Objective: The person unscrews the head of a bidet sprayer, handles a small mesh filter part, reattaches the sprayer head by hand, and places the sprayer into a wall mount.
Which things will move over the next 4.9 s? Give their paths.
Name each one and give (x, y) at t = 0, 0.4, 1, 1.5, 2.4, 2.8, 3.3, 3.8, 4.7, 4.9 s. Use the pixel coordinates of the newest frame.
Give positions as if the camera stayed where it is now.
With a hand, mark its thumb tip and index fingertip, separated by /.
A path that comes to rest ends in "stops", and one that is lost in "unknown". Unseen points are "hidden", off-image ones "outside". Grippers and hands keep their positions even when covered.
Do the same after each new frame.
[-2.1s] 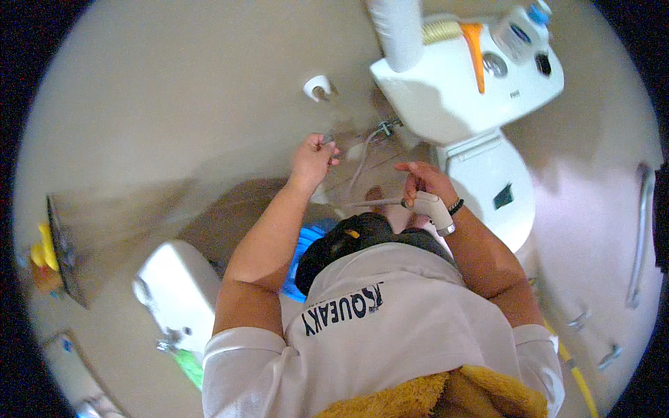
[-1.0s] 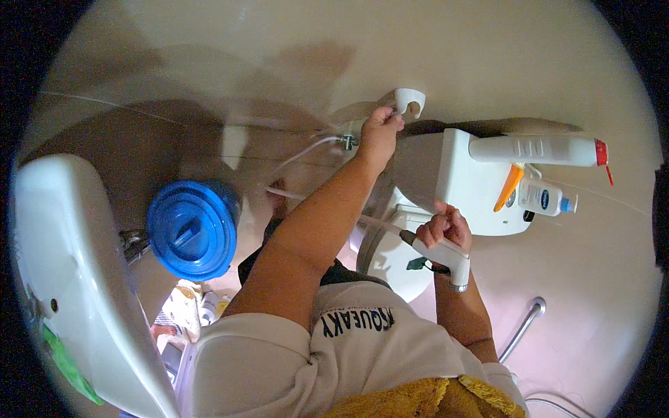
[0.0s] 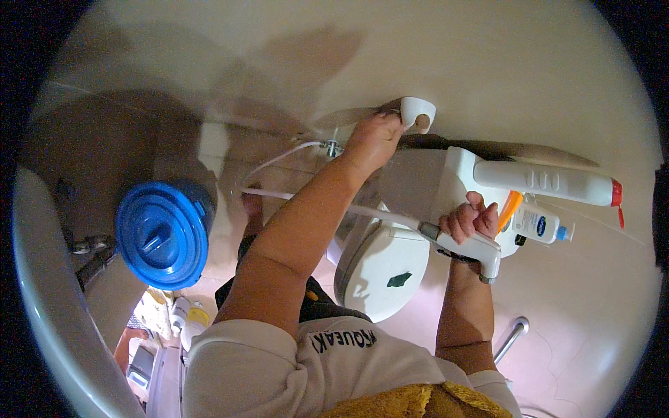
white bidet sprayer: (471, 247) (472, 248) (469, 249) (469, 250) (469, 247) (468, 248) (469, 251) (461, 246) (448, 292) (458, 271)
small dark flat piece: hidden hidden hidden (411, 128) (414, 124) (402, 116) (383, 107) (379, 162) hidden hidden
left hand: (401, 128)/(395, 130) (404, 130)/(395, 131) (405, 130)/(398, 130) (410, 134)/(407, 134) (411, 133)/(408, 131) (399, 127)/(398, 126) (395, 118)/(391, 117) (378, 161)/(381, 162) (431, 244)/(420, 243) (436, 229)/(426, 227)
right hand: (496, 205)/(473, 191) (500, 209)/(475, 193) (500, 212)/(476, 198) (499, 212)/(474, 199) (497, 208)/(471, 198) (492, 205)/(469, 190) (485, 207)/(456, 195) (477, 199)/(450, 193) (446, 329)/(462, 298) (456, 307)/(462, 278)

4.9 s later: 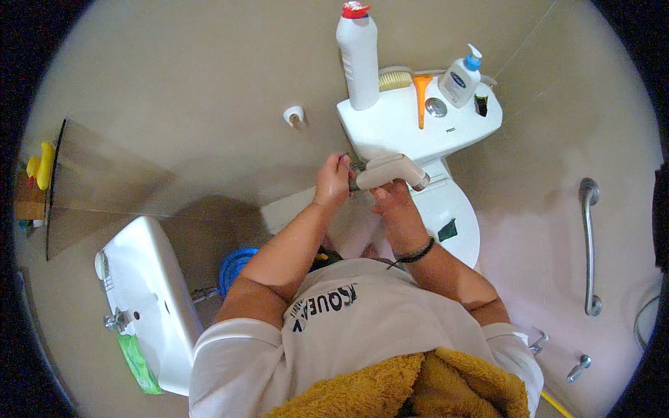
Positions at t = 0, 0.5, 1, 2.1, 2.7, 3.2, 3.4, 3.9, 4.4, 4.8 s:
white bidet sprayer: (390, 171) (384, 176) (367, 147) (308, 154) (299, 166) (320, 179) (325, 183) (325, 179) (306, 170) (373, 137)
small dark flat piece: hidden hidden hidden hidden hidden hidden (301, 149) (289, 135) (277, 124) (282, 121)
left hand: (348, 158)/(351, 163) (371, 180)/(381, 182) (340, 170)/(342, 172) (307, 125)/(317, 125) (297, 128)/(306, 125) (293, 136)/(300, 135) (299, 139)/(306, 139) (285, 134)/(289, 134) (278, 127)/(280, 129) (284, 123)/(281, 124)
right hand: (377, 192)/(380, 171) (368, 185)/(364, 172) (345, 147)/(360, 154) (301, 175)/(308, 166) (301, 188)/(305, 177) (326, 202)/(327, 190) (332, 205)/(333, 193) (330, 203)/(329, 189) (311, 193)/(315, 179) (361, 157)/(366, 146)

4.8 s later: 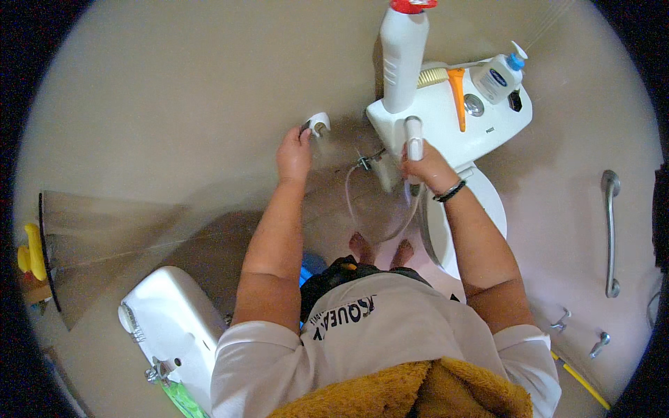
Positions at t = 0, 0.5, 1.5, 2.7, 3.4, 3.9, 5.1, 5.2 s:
white bidet sprayer: (414, 142) (431, 135) (433, 132) hidden (433, 135) stops
right hand: (404, 166)/(406, 151) (422, 153)/(419, 140) (423, 155)/(419, 141) unknown

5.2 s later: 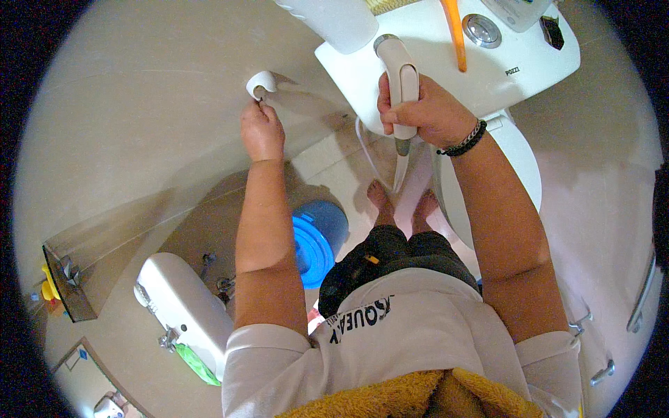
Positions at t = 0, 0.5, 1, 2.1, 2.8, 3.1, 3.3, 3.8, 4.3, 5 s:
white bidet sprayer: (402, 80) (399, 81) (403, 81) (369, 237) (350, 248) (320, 221) (301, 218) (284, 215) (351, 209) (265, 201)
small dark flat piece: (259, 100) (257, 100) (298, 108) hidden hidden hidden (133, 294) (190, 290) (314, 178) (328, 157)
left hand: (265, 104)/(261, 107) (262, 106)/(259, 109) (299, 117)/(296, 115) (317, 206)/(330, 197) (306, 211)/(320, 207) (271, 205)/(290, 198) (262, 207)/(278, 197) (250, 205)/(266, 197) (317, 193)/(351, 196) (274, 220)/(275, 180)
right hand: (386, 119)/(379, 100) (385, 120)/(378, 98) (386, 122)/(378, 101) (349, 254)/(311, 230) (316, 241)/(293, 235) (245, 185)/(230, 177) (141, 303)/(135, 296) (190, 294)/(188, 288) (328, 197)/(328, 179) (341, 165)/(344, 154)

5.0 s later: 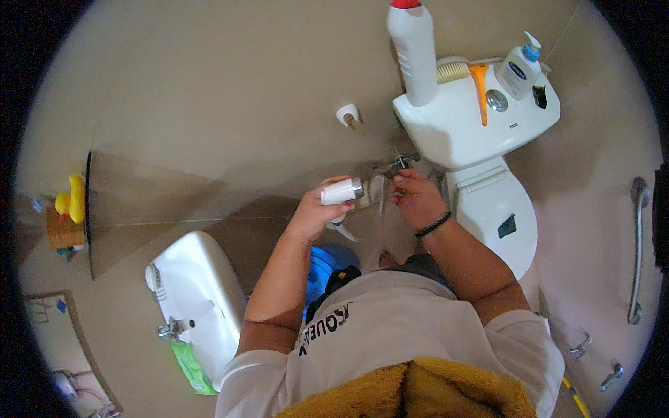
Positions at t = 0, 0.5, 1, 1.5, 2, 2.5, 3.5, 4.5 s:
white bidet sprayer: (341, 195) (354, 195) (314, 170) (292, 160) (291, 154) (287, 152) (287, 151) (284, 156)
small dark flat piece: (391, 173) (375, 181) (355, 153) (340, 127) (340, 127) (340, 126) (348, 126) (348, 127)
left hand: (348, 210)/(350, 183) (357, 209)/(362, 190) (319, 180)/(326, 164) (295, 169)/(301, 155) (293, 163)/(300, 150) (287, 162)/(295, 148) (288, 161)/(295, 148) (285, 166)/(291, 153)
right hand: (400, 180)/(402, 173) (380, 184)/(379, 181) (353, 157)/(353, 157) (338, 131)/(334, 135) (338, 130)/(333, 132) (333, 136)/(330, 139) (346, 129)/(348, 134) (348, 131)/(350, 137)

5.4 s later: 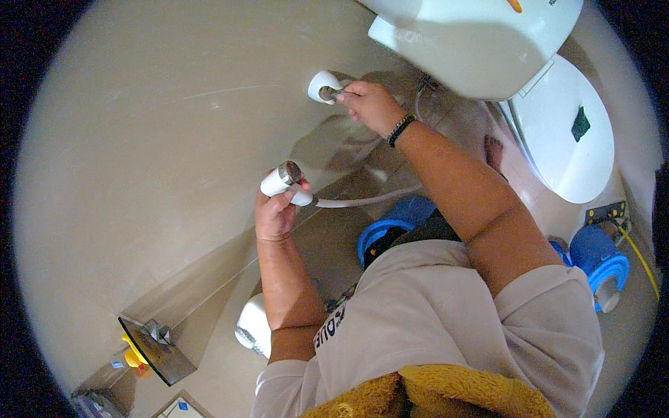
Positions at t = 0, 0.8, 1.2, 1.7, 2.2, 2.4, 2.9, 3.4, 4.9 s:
white bidet sprayer: (283, 182) (282, 181) (284, 179) (286, 176) (289, 172) (291, 175) (294, 174) (291, 174) (422, 157)
small dark flat piece: (336, 93) (335, 92) (337, 93) (339, 92) (336, 79) (333, 85) (321, 84) (318, 83) (525, 126)
right hand: (338, 98)/(342, 106) (339, 91)/(337, 89) (341, 97)/(342, 97) (350, 98)/(352, 94) (342, 84)/(350, 79) (337, 84)/(341, 82) (326, 84)/(332, 81) (326, 84)/(332, 81) (525, 131)/(529, 132)

